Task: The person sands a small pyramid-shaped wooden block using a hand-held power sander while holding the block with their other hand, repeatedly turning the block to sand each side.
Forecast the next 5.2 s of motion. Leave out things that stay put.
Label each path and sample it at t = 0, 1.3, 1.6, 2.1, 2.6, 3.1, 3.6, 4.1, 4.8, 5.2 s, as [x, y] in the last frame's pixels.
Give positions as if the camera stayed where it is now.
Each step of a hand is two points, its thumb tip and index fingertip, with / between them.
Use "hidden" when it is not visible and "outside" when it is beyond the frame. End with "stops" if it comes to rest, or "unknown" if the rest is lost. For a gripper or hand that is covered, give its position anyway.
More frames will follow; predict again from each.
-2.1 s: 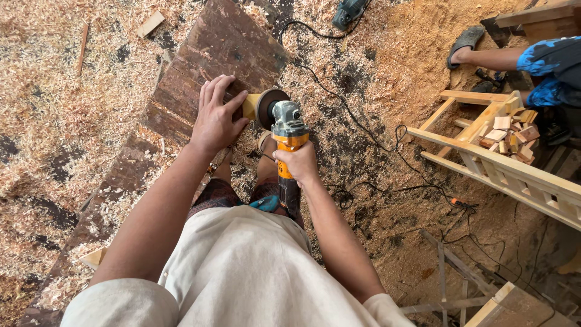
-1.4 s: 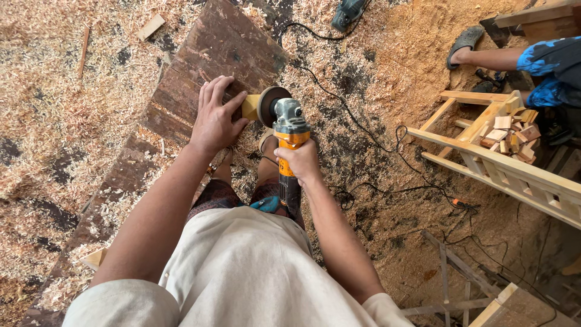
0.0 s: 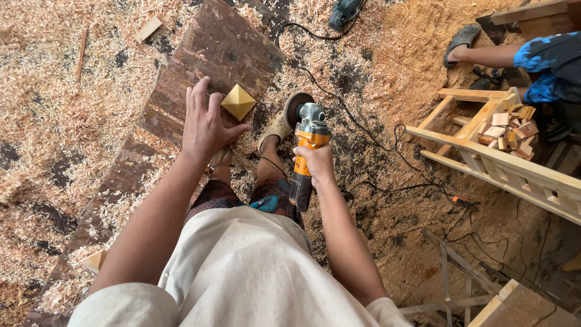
orange angle grinder sander: [311, 139] [311, 139] [321, 132] [307, 141] [306, 148] [325, 157] [347, 139] [335, 136] [331, 145] [329, 141]
pyramid-shaped wooden block: [238, 102] [189, 70] [42, 237] [89, 296] [86, 291] stops
pyramid-shaped wooden block: hidden hidden [166, 225] [166, 225] [143, 239] [232, 122] [229, 130] stops
pyramid-shaped wooden block: hidden hidden [143, 256] [143, 256] [143, 256] [143, 256] [143, 256] [136, 250] [190, 142] [174, 140]
pyramid-shaped wooden block: hidden hidden [148, 268] [148, 268] [148, 268] [148, 268] [148, 268] [151, 257] [200, 150] [188, 132]
left hand: [244, 127]/[221, 95] [194, 90]/[164, 67] [61, 237]/[40, 250] [105, 293]/[88, 310] [153, 248]/[130, 228] [226, 128]/[218, 109] [120, 264]/[86, 257] [147, 259]/[119, 248] [201, 158]/[176, 133] [130, 254]/[94, 257]
right hand: [296, 151]/[300, 141] [296, 150]/[300, 138] [306, 145]/[311, 128] [297, 153]/[300, 137] [291, 161]/[294, 147] [311, 169]/[312, 154] [334, 148]/[338, 131] [321, 149]/[323, 133] [317, 156]/[320, 143] [315, 150]/[317, 135]

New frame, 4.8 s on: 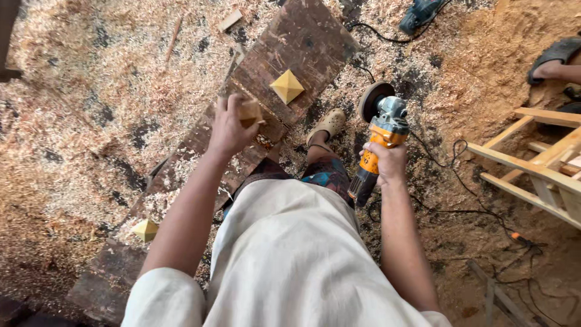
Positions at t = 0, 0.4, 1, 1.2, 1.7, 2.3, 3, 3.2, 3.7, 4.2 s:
orange angle grinder sander: [385, 136] [383, 131] [364, 128] [365, 134] [346, 133] [337, 128] [332, 128] [331, 128] [329, 129] [336, 131]
pyramid-shaped wooden block: [287, 86] [287, 86] [287, 86] [287, 86] [321, 89] [329, 82] [330, 74] [331, 75] [328, 77] [328, 79]
pyramid-shaped wooden block: [247, 111] [232, 100] stops
pyramid-shaped wooden block: [254, 120] [245, 94] stops
pyramid-shaped wooden block: hidden hidden [214, 139] [225, 128] [203, 118] stops
left hand: [254, 128]/[237, 102] [179, 206]/[152, 201] [219, 147]/[196, 125] [238, 129]/[222, 99] [291, 94]/[304, 73] [298, 94]/[309, 75] [305, 94]/[316, 74] [305, 95]/[315, 76] [304, 96]/[314, 81] [301, 90]/[315, 70]
right hand: [367, 146]/[373, 134] [366, 139]/[371, 123] [346, 138]/[351, 126] [346, 142]/[352, 129] [333, 140]/[336, 131] [329, 136]/[323, 130] [331, 135]/[315, 129] [331, 135]/[316, 128] [327, 136]/[313, 130] [334, 140]/[319, 133]

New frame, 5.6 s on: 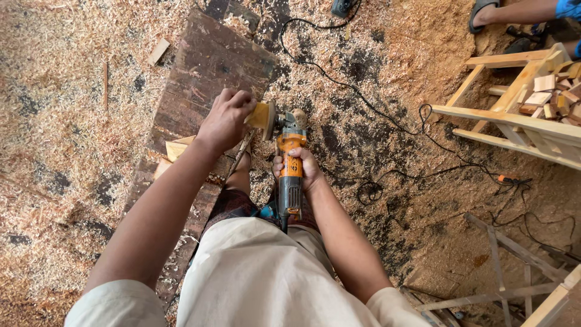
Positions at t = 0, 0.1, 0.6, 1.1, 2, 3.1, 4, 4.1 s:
orange angle grinder sander: [291, 144] [291, 142] [292, 140] [313, 139] [291, 139] [301, 143] [292, 141] [291, 141]
pyramid-shaped wooden block: [258, 114] [258, 115] [258, 114] [245, 108] [254, 115] stops
left hand: [249, 124]/[256, 102] [249, 123]/[257, 103] [248, 123]/[258, 102] [248, 129]/[234, 98] [247, 127]/[249, 104] [238, 123]/[250, 95] [249, 133]/[247, 102] [249, 133]/[247, 103]
right hand: [291, 153]/[276, 147] [292, 152]/[276, 147] [291, 150]/[277, 147] [313, 149]/[299, 146] [291, 150]/[277, 147] [302, 153]/[288, 146] [293, 150]/[279, 146] [292, 151]/[279, 145]

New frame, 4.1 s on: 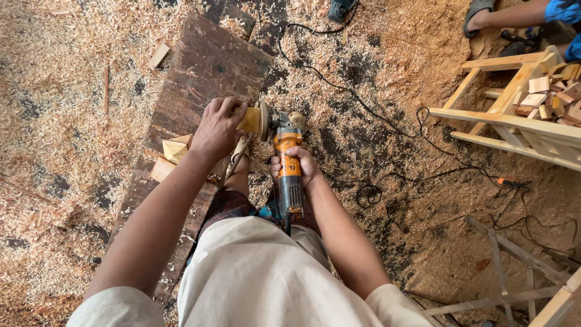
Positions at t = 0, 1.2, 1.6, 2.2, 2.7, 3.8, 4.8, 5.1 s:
orange angle grinder sander: [288, 143] [293, 139] [322, 134] [291, 143] [302, 135] [297, 136] [301, 141] [291, 142]
left hand: [246, 134]/[245, 105] [245, 135]/[246, 105] [245, 130]/[231, 95] [244, 130]/[237, 101] [244, 131]/[238, 103] [246, 129]/[240, 101] [241, 134]/[234, 108] [242, 134]/[235, 107]
right hand: [289, 153]/[275, 147] [292, 151]/[280, 147] [309, 150]/[309, 134] [277, 156]/[280, 149] [287, 149]/[290, 140] [283, 150]/[287, 144] [289, 157]/[291, 148] [279, 156]/[281, 149]

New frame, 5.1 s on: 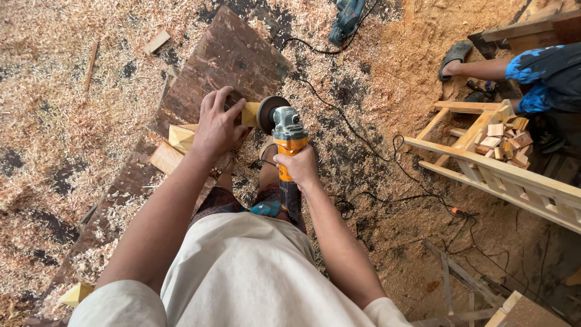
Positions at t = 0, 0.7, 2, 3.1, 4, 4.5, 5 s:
orange angle grinder sander: [290, 145] [303, 146] [317, 149] [296, 144] [317, 146] [310, 146] [291, 145]
left hand: [244, 130]/[243, 103] [245, 128]/[244, 101] [244, 127]/[247, 96] [245, 128]/[247, 100] [234, 116]/[248, 87] [244, 127]/[244, 97] [243, 127]/[244, 101]
right hand: [277, 157]/[279, 151] [288, 157]/[291, 149] [301, 160]/[306, 151] [281, 155]/[285, 149] [301, 155]/[305, 147] [296, 157]/[300, 148] [277, 157]/[280, 148]

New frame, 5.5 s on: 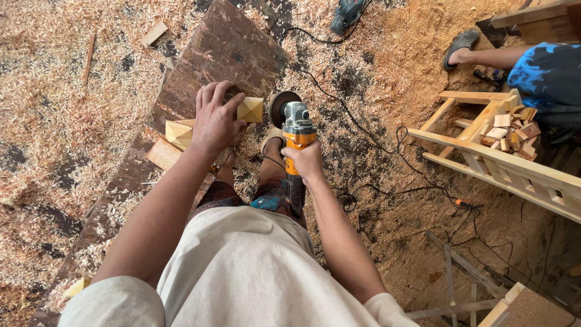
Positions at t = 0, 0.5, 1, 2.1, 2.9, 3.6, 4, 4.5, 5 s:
orange angle grinder sander: [299, 139] [285, 143] [297, 141] [318, 142] [278, 157] [278, 163] [328, 159] [321, 151] [306, 136]
pyramid-shaped wooden block: [251, 109] [246, 110] [252, 109] [246, 106] [157, 217] [104, 279] [104, 279] hidden hidden
pyramid-shaped wooden block: [189, 124] [189, 124] [189, 124] [189, 124] [189, 124] [189, 124] [193, 132] [246, 96] [239, 97]
left hand: [242, 124]/[241, 97] [242, 125]/[242, 97] [242, 123]/[242, 96] [244, 127]/[235, 93] [163, 237]/[143, 243] [170, 215]/[143, 203] [194, 162]/[177, 129] [253, 116]/[256, 83] [245, 108]/[250, 90]
right hand: [284, 151]/[287, 144] [273, 153]/[278, 145] [281, 153]/[284, 148] [304, 150]/[307, 142] [271, 173]/[267, 160] [271, 178]/[269, 166] [312, 171]/[314, 161] [306, 159]/[311, 150] [302, 139]/[292, 134]

